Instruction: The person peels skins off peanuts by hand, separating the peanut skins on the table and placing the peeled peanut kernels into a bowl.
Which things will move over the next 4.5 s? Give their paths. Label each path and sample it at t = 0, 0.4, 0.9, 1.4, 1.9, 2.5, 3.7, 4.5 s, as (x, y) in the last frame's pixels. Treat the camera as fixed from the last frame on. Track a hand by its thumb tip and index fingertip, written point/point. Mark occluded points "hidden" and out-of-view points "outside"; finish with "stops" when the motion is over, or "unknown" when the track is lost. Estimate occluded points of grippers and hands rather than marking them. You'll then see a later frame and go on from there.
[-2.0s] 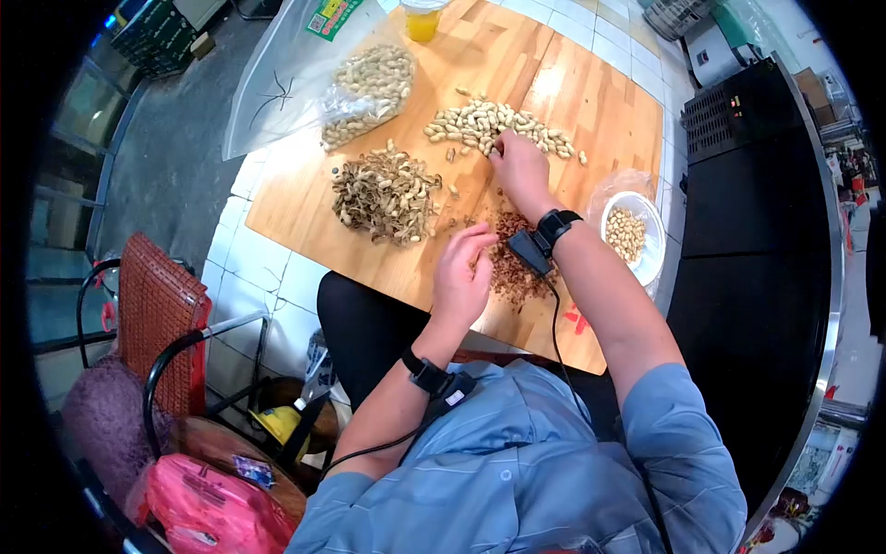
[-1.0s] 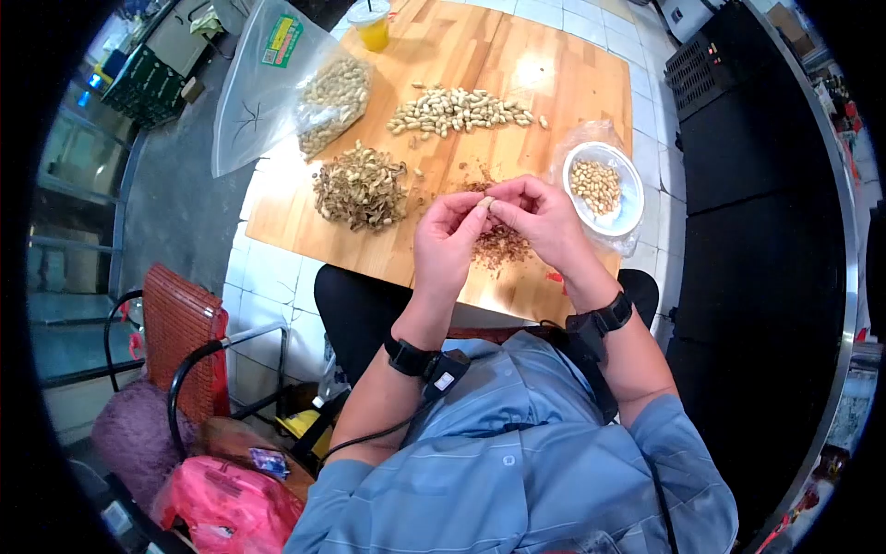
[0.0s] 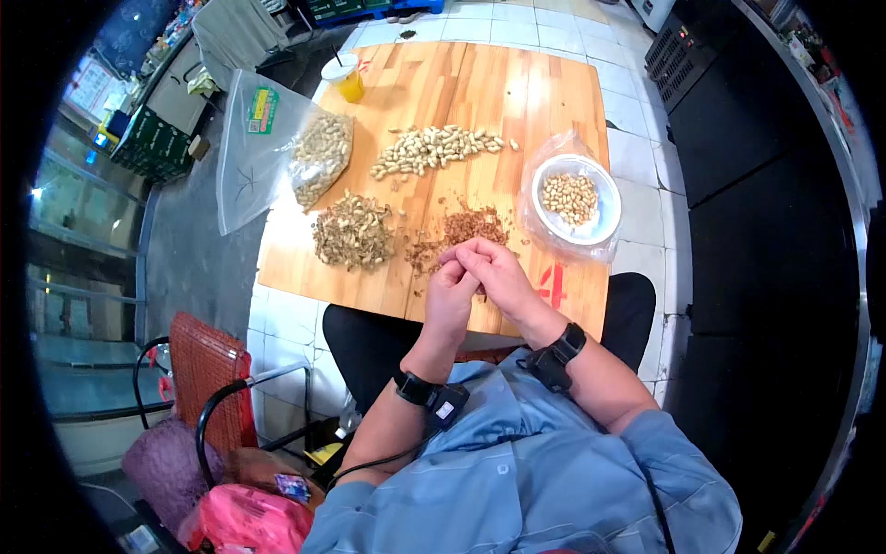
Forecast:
left hand: (479, 264)/(487, 262) (475, 263)/(484, 260) (483, 256)/(488, 250) (476, 255)/(483, 255) (468, 248)/(475, 250) (467, 261)/(465, 259) (440, 251)/(470, 245) (456, 261)/(467, 262)
right hand: (462, 252)/(448, 258) (460, 247)/(444, 261) (487, 233)/(459, 244) (484, 236)/(454, 248) (478, 243)/(459, 237) (476, 261)/(464, 253) (456, 264)/(455, 256) (468, 256)/(463, 260)

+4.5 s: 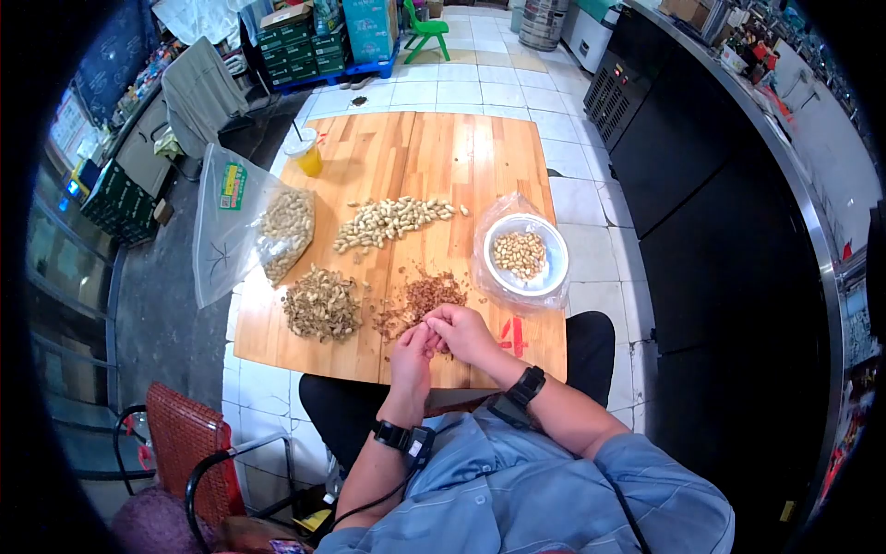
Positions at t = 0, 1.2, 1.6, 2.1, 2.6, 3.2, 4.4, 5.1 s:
left hand: (421, 325)/(431, 325) (419, 324)/(426, 326) (409, 320)/(413, 322) (414, 321)/(420, 326) (419, 319)/(425, 336) (405, 312)/(432, 305) (410, 304)/(430, 308) (401, 312)/(434, 305)
right hand: (431, 320)/(427, 324) (428, 320)/(422, 321) (423, 327)/(414, 315) (426, 328)/(422, 319) (458, 293)/(461, 305) (438, 316)/(443, 312) (430, 316)/(426, 316) (427, 317)/(426, 323)

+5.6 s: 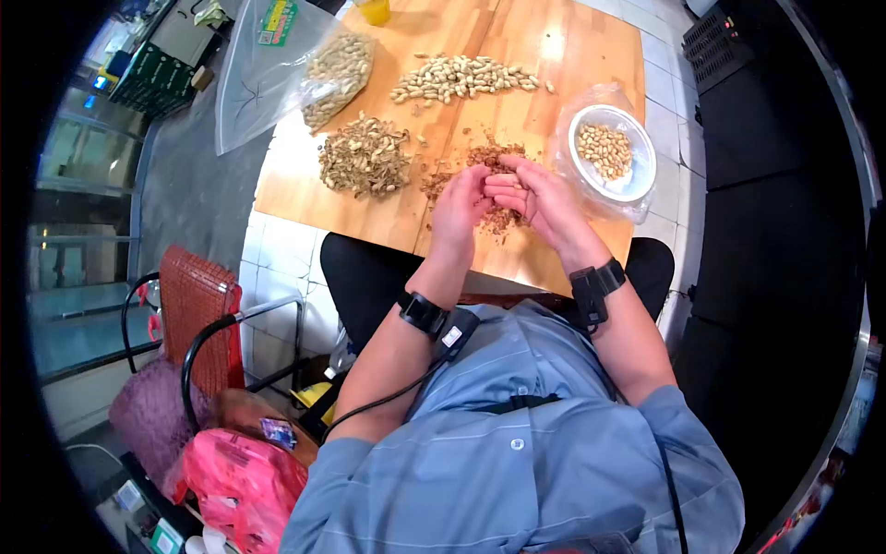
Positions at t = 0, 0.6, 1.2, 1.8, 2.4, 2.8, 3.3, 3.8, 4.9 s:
peanut: hidden hidden hidden hidden hidden (440, 95) (431, 100) (408, 133) (502, 168)
left hand: (464, 170)/(487, 170) (514, 194)/(511, 188) (501, 193)/(500, 193) (497, 184)/(495, 183) (476, 186)/(481, 173) (436, 184)/(441, 174) (424, 182)/(428, 172) (425, 195)/(429, 188) (491, 171)/(504, 166)
right hand: (525, 163)/(501, 163) (543, 159)/(501, 164) (515, 171)/(505, 158) (507, 184)/(499, 189) (591, 135)/(596, 126) (446, 104)/(452, 92) (439, 105)/(439, 101) (415, 138)/(416, 132) (519, 159)/(501, 156)

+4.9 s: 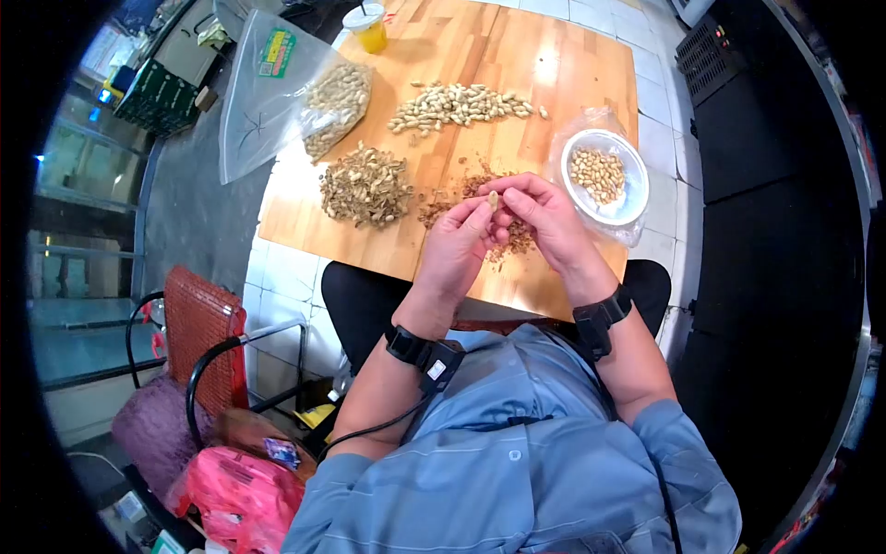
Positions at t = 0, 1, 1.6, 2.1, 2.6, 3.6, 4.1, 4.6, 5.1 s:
left hand: (483, 204)/(496, 199) (501, 220)/(511, 231) (505, 219)/(514, 219) (507, 222)/(510, 224) (516, 229)/(525, 229) (497, 220)/(504, 226) (492, 211)/(498, 214) (492, 222)/(490, 219) (489, 222)/(484, 214)
right hand: (509, 192)/(492, 190) (487, 206)/(471, 210) (503, 190)/(476, 199) (511, 196)/(479, 204) (521, 206)/(494, 216) (509, 203)/(489, 215) (506, 209)/(490, 203) (498, 225)/(486, 212) (495, 221)/(484, 205)

